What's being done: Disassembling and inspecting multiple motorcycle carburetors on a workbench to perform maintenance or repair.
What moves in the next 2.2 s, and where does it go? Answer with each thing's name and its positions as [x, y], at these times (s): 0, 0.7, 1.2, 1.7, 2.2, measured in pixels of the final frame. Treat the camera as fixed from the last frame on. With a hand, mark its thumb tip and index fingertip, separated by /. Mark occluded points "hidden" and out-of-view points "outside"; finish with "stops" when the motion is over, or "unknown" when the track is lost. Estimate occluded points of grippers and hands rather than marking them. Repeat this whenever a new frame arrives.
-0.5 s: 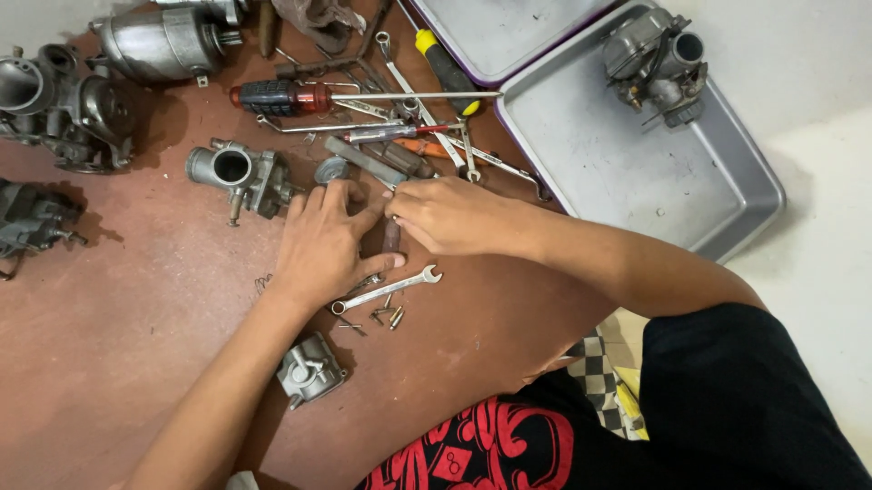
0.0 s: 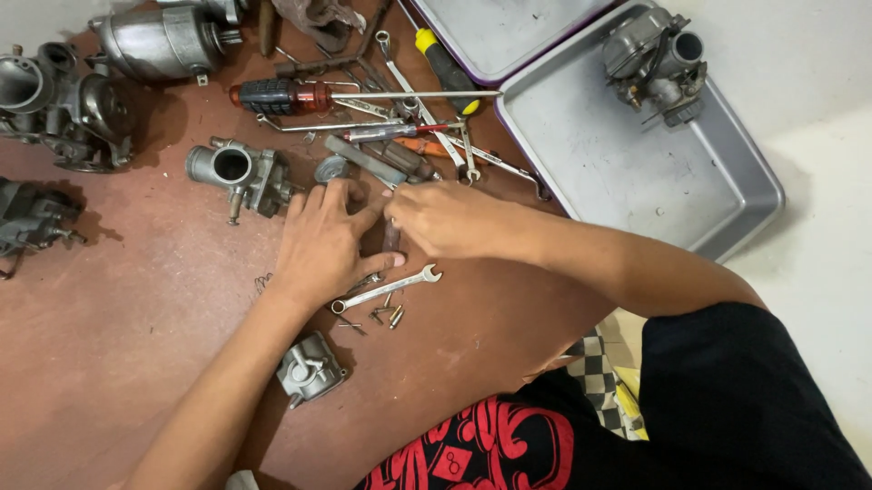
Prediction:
small brass carburetor jet: [392, 220] [387, 238] [387, 229] [390, 215] [388, 237]
right hand: [401, 217]/[407, 216] [394, 236]/[401, 233] [404, 224]/[410, 227] [404, 215]/[409, 214] [401, 233]/[407, 233]

